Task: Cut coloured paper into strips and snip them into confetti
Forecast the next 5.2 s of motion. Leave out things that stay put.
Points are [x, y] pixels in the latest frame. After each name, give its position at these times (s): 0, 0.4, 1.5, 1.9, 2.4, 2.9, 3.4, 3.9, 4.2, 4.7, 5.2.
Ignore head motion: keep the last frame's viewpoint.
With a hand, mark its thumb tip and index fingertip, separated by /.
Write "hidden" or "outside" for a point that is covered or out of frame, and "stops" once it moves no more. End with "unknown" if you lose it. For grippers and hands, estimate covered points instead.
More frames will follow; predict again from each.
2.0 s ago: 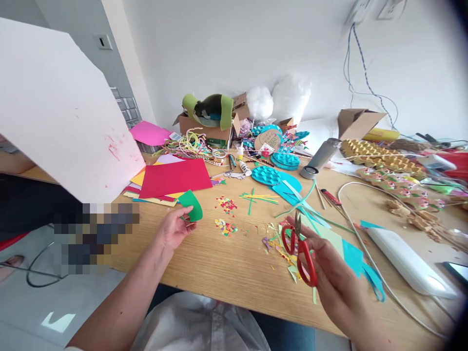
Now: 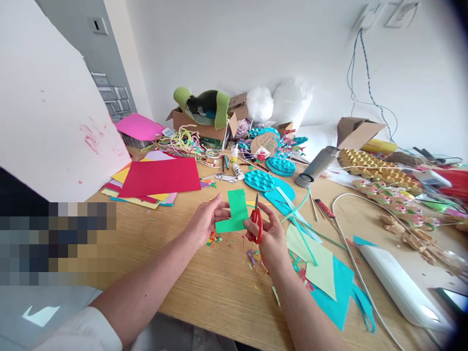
red-handled scissors: [256, 218] [258, 217] [249, 231] [245, 234] [244, 234] [244, 234] [244, 235] [245, 234] [246, 231] [240, 236] [239, 239]
green paper piece: [235, 212] [238, 210] [227, 206] [229, 211] [229, 212] [229, 212] [229, 212] [229, 211] [224, 207] [219, 202] [219, 201]
left hand: [224, 195]/[235, 207] [243, 219]/[240, 214] [234, 207]/[234, 212] [234, 211]/[234, 216] [234, 213]/[233, 217] [234, 212]/[234, 217] [234, 212]/[232, 218] [234, 212]/[233, 216] [230, 206]/[230, 211] [225, 199]/[225, 205] [226, 200]/[226, 206]
right hand: [246, 220]/[256, 205] [249, 219]/[259, 206] [238, 223]/[239, 234] [237, 224]/[234, 240] [234, 227]/[232, 241] [233, 228]/[233, 242] [233, 228]/[236, 243] [237, 224]/[237, 240] [248, 217]/[236, 235] [231, 228]/[234, 249] [226, 235]/[234, 250]

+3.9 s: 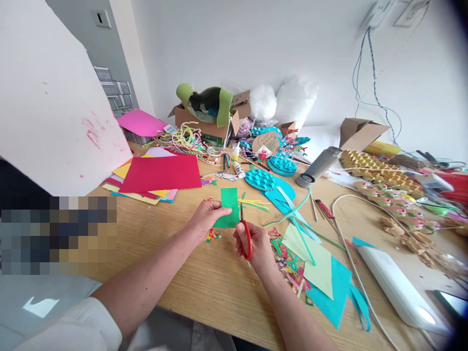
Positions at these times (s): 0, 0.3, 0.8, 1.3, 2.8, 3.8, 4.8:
green paper piece: [229, 209] [225, 204] [219, 199] stops
left hand: [234, 210]/[233, 214] [231, 203]/[230, 208] [226, 197]/[226, 202] [226, 198]/[226, 203] [231, 211]/[228, 206] [230, 212]/[228, 208] [233, 215]/[229, 211]
right hand: [237, 222]/[237, 238] [248, 215]/[236, 232] [231, 226]/[233, 246] [226, 232]/[233, 247] stops

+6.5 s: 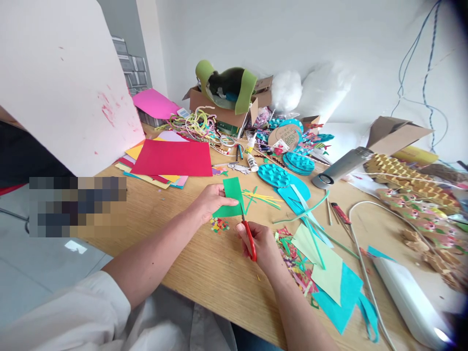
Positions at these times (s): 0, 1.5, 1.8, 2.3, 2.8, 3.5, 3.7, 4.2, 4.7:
green paper piece: [233, 198] [235, 203] [234, 203] [235, 206] [232, 207] [234, 210] [233, 212] stops

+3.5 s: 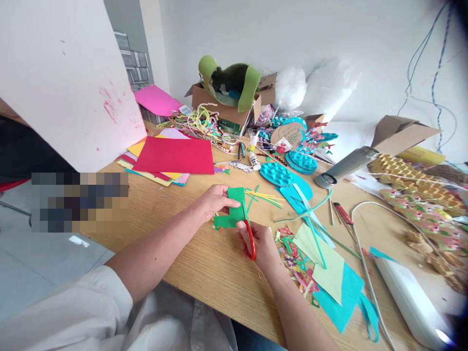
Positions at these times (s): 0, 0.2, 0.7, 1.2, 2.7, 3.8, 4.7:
green paper piece: [235, 209] [235, 210] [234, 211] [234, 212] [235, 216] [233, 221] [234, 223]

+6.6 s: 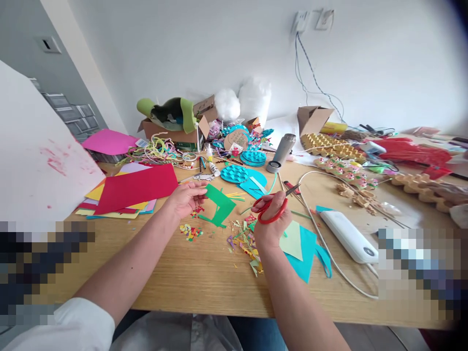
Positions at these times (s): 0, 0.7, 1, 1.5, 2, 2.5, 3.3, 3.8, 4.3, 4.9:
red-handled scissors: [274, 204] [290, 201] [297, 202] [292, 201] [281, 200] [281, 200] [278, 199] [242, 206] [245, 205] [247, 204]
green paper piece: [221, 204] [222, 174] [218, 171] [200, 167] [160, 186] [154, 187] stops
green paper strip: [211, 221] [211, 221] [211, 221] [211, 221] [211, 221] [217, 217] [226, 211] [230, 190] [227, 186] [228, 184]
left hand: [208, 192]/[209, 184] [210, 173]/[208, 165] [207, 174]/[205, 165] [189, 171]/[187, 163] [163, 184]/[162, 175] [219, 225]/[217, 226] [221, 212]/[223, 216] [232, 184]/[230, 185] [235, 187]/[231, 190] [237, 192]/[234, 194]
right hand: [283, 192]/[263, 200] [301, 190]/[279, 197] [310, 191]/[286, 196] [303, 189]/[281, 197] [293, 188]/[272, 198] [289, 188]/[269, 197] [283, 188]/[266, 197] [228, 204]/[232, 202] [232, 201]/[233, 205] [234, 198]/[237, 201]

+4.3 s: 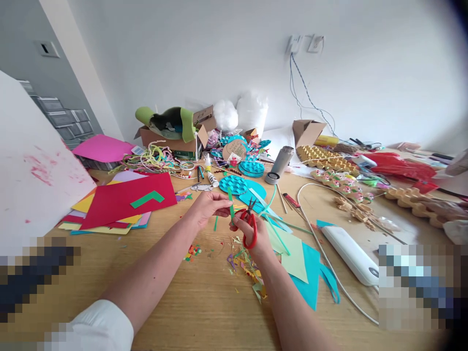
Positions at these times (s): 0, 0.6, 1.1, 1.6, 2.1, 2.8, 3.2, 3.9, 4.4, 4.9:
red-handled scissors: [248, 222] [250, 221] [237, 227] stops
green paper strip: [231, 205] [234, 202] [226, 192] [225, 195] [226, 198] [225, 197] stops
left hand: [237, 203]/[233, 205] [239, 208]/[235, 209] [232, 196]/[226, 198] [230, 195]/[225, 198] [229, 196]/[225, 198] [229, 198]/[226, 199] [228, 198]/[226, 199] [230, 197]/[225, 199] [231, 197]/[225, 199] [230, 202]/[225, 199]
right hand: [233, 217]/[234, 221] [236, 215]/[239, 217] [228, 219]/[226, 229] [224, 221]/[223, 234] [222, 222]/[224, 235] [222, 222]/[224, 235] [223, 221]/[223, 235] [222, 221]/[225, 236] [223, 220]/[228, 237] [222, 221]/[230, 237]

